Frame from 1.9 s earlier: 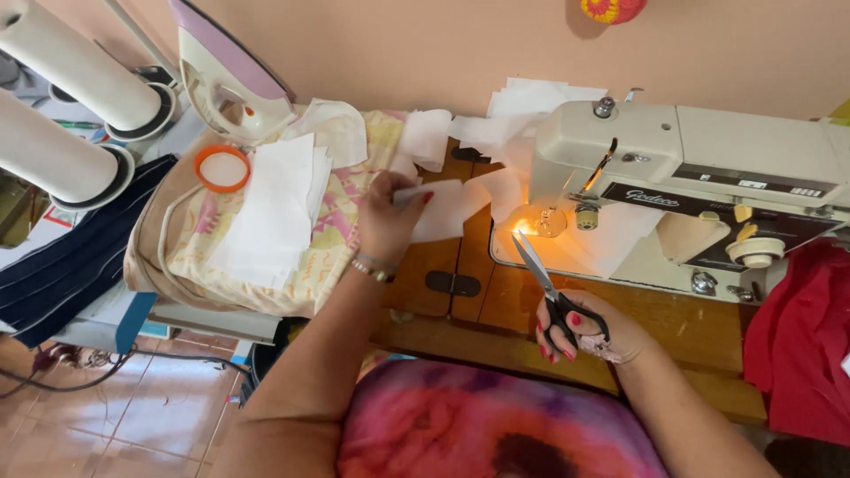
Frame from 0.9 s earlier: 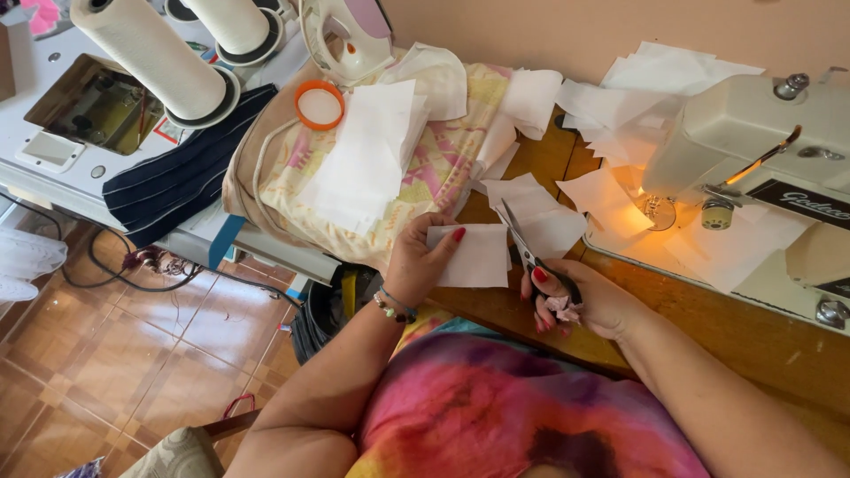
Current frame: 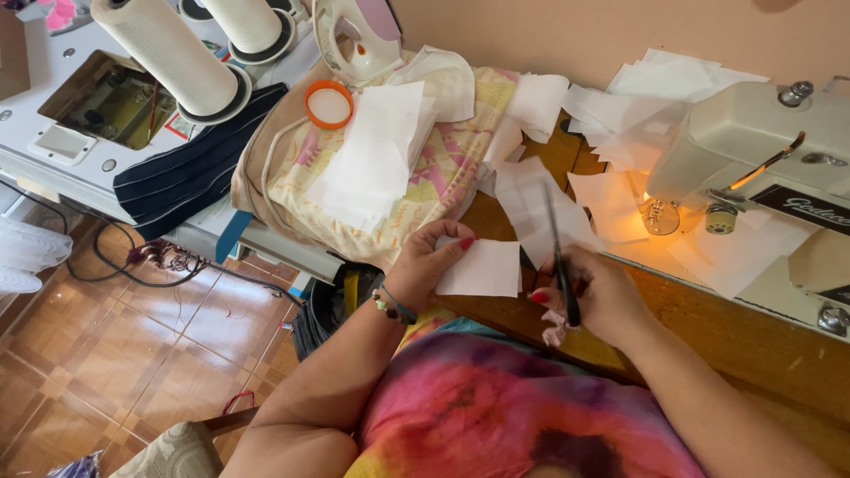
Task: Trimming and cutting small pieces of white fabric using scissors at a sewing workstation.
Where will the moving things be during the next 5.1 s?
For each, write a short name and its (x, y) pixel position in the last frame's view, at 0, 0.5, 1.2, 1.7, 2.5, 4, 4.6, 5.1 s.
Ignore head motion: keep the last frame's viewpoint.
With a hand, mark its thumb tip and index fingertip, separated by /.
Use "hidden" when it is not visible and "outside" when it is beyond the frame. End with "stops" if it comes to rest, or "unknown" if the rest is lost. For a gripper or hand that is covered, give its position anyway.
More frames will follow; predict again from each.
black-handled scissors: (562, 271) (566, 255) (605, 259) (582, 263) (575, 280) (561, 274) (565, 278) (570, 297)
white fabric piece: (478, 267) (500, 274) (387, 144) (377, 139) (377, 139) hidden hidden hidden
white fabric piece: (542, 210) (542, 210) (542, 210) (541, 200) (514, 213) (390, 138) (392, 148) (379, 137)
white fabric piece: (608, 206) (608, 206) (608, 206) (608, 206) (582, 216) (574, 225) (574, 225) (557, 231)
left hand: (468, 242)/(469, 237) (490, 265)/(492, 245) (367, 133)/(350, 131) (527, 208)/(497, 168) (499, 212)/(502, 189) (359, 133)/(383, 100) (390, 136)/(386, 115) (556, 228)/(535, 204)
right hand: (530, 289)/(547, 274) (530, 274)/(553, 242) (564, 278)/(578, 261) (579, 265)/(560, 298) (584, 283)/(551, 304) (556, 283)/(542, 296) (558, 288)/(547, 305) (581, 288)/(555, 329)

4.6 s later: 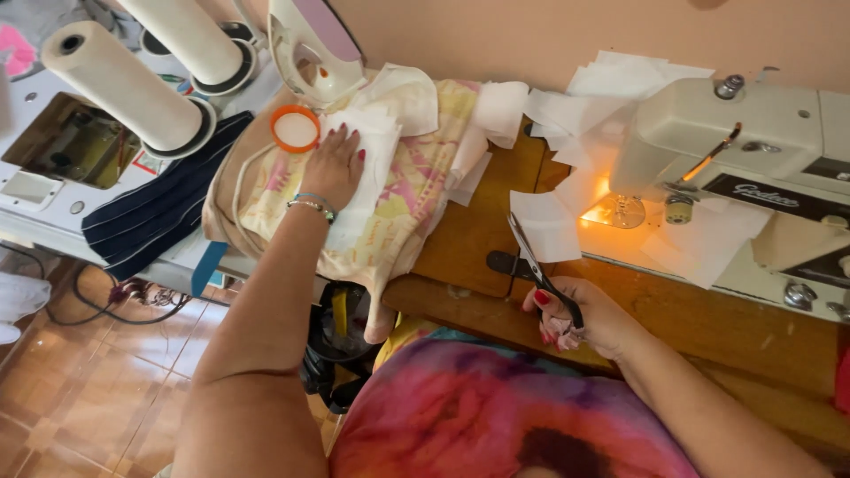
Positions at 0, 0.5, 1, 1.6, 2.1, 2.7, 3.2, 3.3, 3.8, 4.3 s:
black-handled scissors: (542, 280) (548, 298) (546, 271) (503, 269) (539, 296) (551, 308) (538, 290) (531, 285) (526, 300) (511, 306)
white fabric piece: (364, 166) (348, 157) (348, 157) (348, 157) hidden hidden hidden hidden hidden hidden
white fabric piece: (546, 226) (531, 234) (482, 229) (442, 254) (357, 157) (349, 157) stops
white fabric piece: hidden (577, 197) (547, 205) (527, 240) (527, 240) (517, 249) (477, 259) (472, 260) (451, 264) (440, 265)
white fabric piece: hidden hidden hidden hidden hidden (570, 212) (532, 220) (525, 220) (518, 237) (510, 240)
left hand: (361, 154)/(357, 134) (531, 231)/(508, 210) (480, 215)/(470, 206) (437, 246)/(418, 226) (347, 158)/(316, 126) (516, 240)/(501, 219) (475, 254)/(444, 222) (473, 256)/(441, 223) (457, 257)/(421, 209) (437, 257)/(393, 200)
right hand: (536, 291)/(528, 308) (557, 288)/(537, 331) (548, 277)/(548, 303) (501, 281)/(507, 302) (528, 310)/(542, 337) (542, 345)/(529, 347) (547, 300)/(523, 319) (541, 291)/(521, 302) (548, 313)/(522, 349) (513, 319)/(510, 346)

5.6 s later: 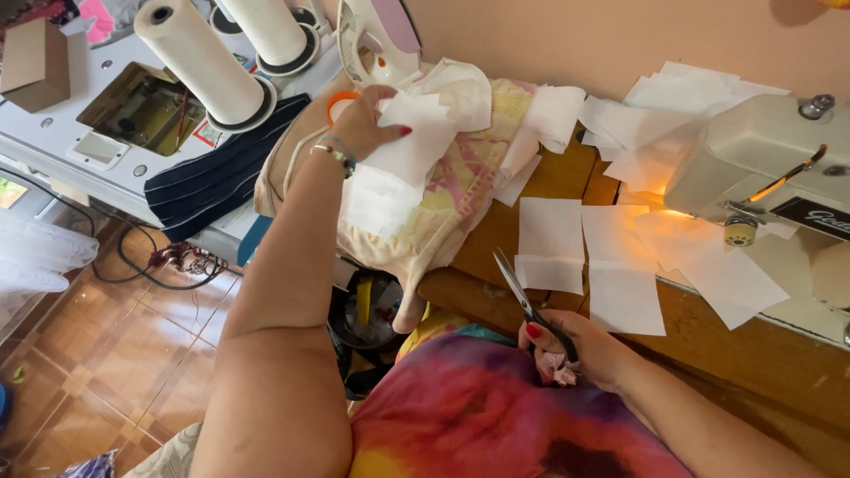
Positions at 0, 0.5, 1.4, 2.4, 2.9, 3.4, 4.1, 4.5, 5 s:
black-handled scissors: (530, 312) (568, 317) (578, 312) (578, 297) (613, 319) (589, 322) (587, 307) (564, 304) (536, 273)
white fabric piece: (550, 244) (550, 244) (529, 245) (402, 142) (403, 151) (392, 149) stops
white fabric piece: (622, 268) (622, 268) (600, 250) (608, 263) (608, 263) (589, 275) (531, 268) (489, 245) (468, 245)
white fabric piece: (724, 272) (724, 272) (692, 266) (702, 280) (702, 280) (702, 280) (623, 259) (575, 243) (555, 280)
left hand: (408, 132)/(392, 96) (372, 136)/(376, 127) (521, 229)/(513, 227) (386, 131)/(362, 152) (428, 152)/(419, 119) (577, 267)/(560, 256) (517, 251)/(505, 242) (477, 246)/(481, 223) (456, 250)/(457, 225)
right hand: (524, 321)/(524, 349) (558, 327)/(560, 355) (606, 307)/(568, 334) (580, 304)/(566, 334) (633, 310)/(589, 335) (622, 337)/(577, 346) (605, 317)/(569, 328) (584, 313)/(555, 326) (550, 283)/(528, 297)

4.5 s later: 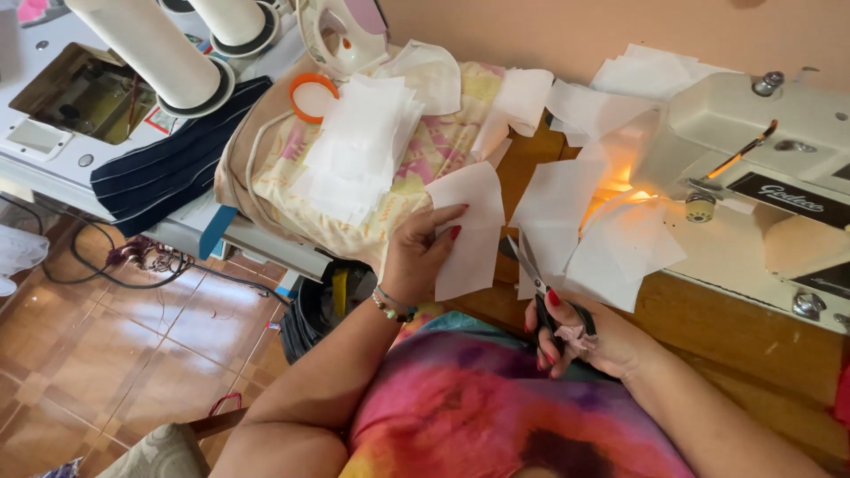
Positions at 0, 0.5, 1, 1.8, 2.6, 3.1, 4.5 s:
black-handled scissors: (541, 287) (513, 257) (544, 278) (597, 327) (552, 304) (539, 278) (621, 318)
white fabric piece: (466, 230) (444, 230) (376, 136) (363, 139) (363, 139) (363, 139) hidden
white fabric piece: (551, 223) (532, 261) (532, 261) (560, 279) (495, 249) (467, 246) (387, 152)
white fabric piece: (607, 266) (607, 266) (607, 266) (607, 266) (566, 255) (571, 252) (556, 300)
left hand: (454, 231)/(458, 208) (433, 236)/(433, 210) (361, 135)/(372, 110) (528, 247)/(518, 235) (466, 226)/(465, 199) (449, 226)/(441, 196) (553, 296)/(541, 255)
right hand: (560, 294)/(532, 308) (527, 267)/(506, 281) (547, 289)/(542, 336) (607, 333)/(585, 358) (547, 309)/(534, 333) (547, 290)/(535, 310) (608, 330)/(598, 344)

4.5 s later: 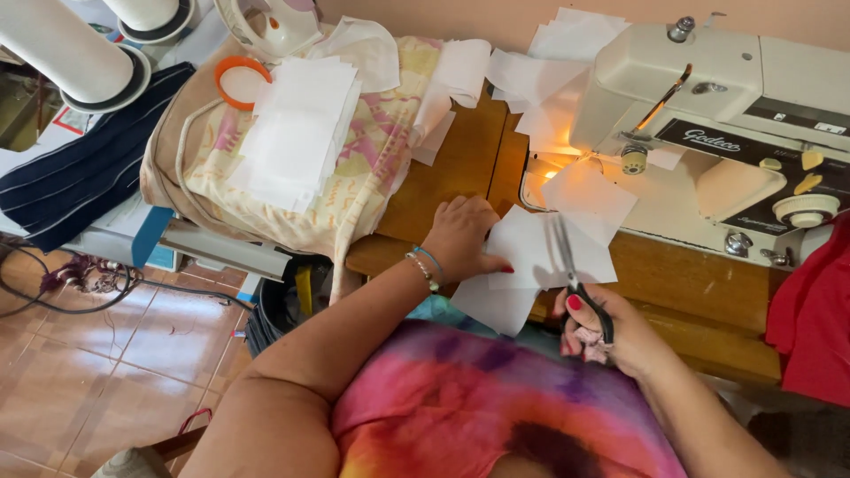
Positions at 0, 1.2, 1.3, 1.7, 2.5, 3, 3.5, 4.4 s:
black-handled scissors: (574, 283) (509, 271) (499, 260) (487, 232) (498, 231) (539, 269) (516, 272) (542, 226)
white fabric piece: (511, 272) (421, 215) (421, 214) (410, 192) (325, 121) (319, 105) (309, 127) (309, 127)
white fabric piece: (579, 252) (501, 216) (500, 215) (495, 215) (495, 215) (495, 215) (515, 229) (486, 174)
white fabric piece: (591, 199) (591, 199) (591, 199) (591, 199) (591, 199) (591, 199) (591, 199) (567, 184)
left hand: (509, 269)/(494, 230) (408, 200)/(408, 208) (408, 197)/(407, 205) (405, 178)/(390, 177) (301, 115)/(284, 117) (348, 125)/(331, 108) (487, 210)/(480, 196) (451, 154)/(450, 139)
right hand: (562, 296)/(555, 311) (515, 282)/(500, 312) (499, 270)/(488, 304) (490, 231)/(484, 260) (494, 236)/(488, 270) (532, 272)/(519, 293) (513, 271)/(505, 307) (561, 212)/(522, 247)

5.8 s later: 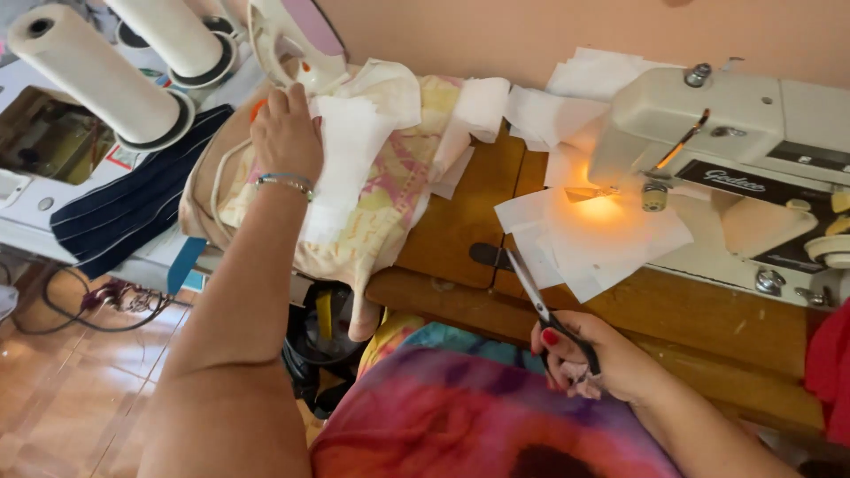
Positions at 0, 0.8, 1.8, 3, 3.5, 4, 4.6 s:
black-handled scissors: (546, 316) (646, 305) (512, 288) (588, 310) (570, 320) (519, 300) (502, 293)
white fabric piece: (339, 153) (322, 158) (322, 158) hidden hidden hidden hidden
white fabric piece: (534, 236) (517, 222) (445, 266) (322, 161) stops
white fabric piece: (584, 252) (576, 248) (518, 248) (512, 268) (482, 242) (453, 247) (449, 251)
white fabric piece: hidden (619, 240) (583, 268) (586, 278) (553, 255) (528, 250) (525, 243)
white fabric piece: hidden hidden (609, 224) (609, 224) (605, 221) (579, 211) (576, 209)
left hand: (317, 120)/(298, 95) (493, 206)/(490, 214) (418, 234)/(422, 233) (497, 246)/(452, 241) (470, 236)/(455, 227) (441, 234)/(418, 222) (427, 236)/(408, 236)
right hand: (542, 329)/(539, 348) (666, 291)/(626, 314) (539, 284)/(508, 330) (604, 315)/(574, 347) (599, 325)/(570, 348) (546, 299)/(524, 319) (521, 295)/(503, 310)

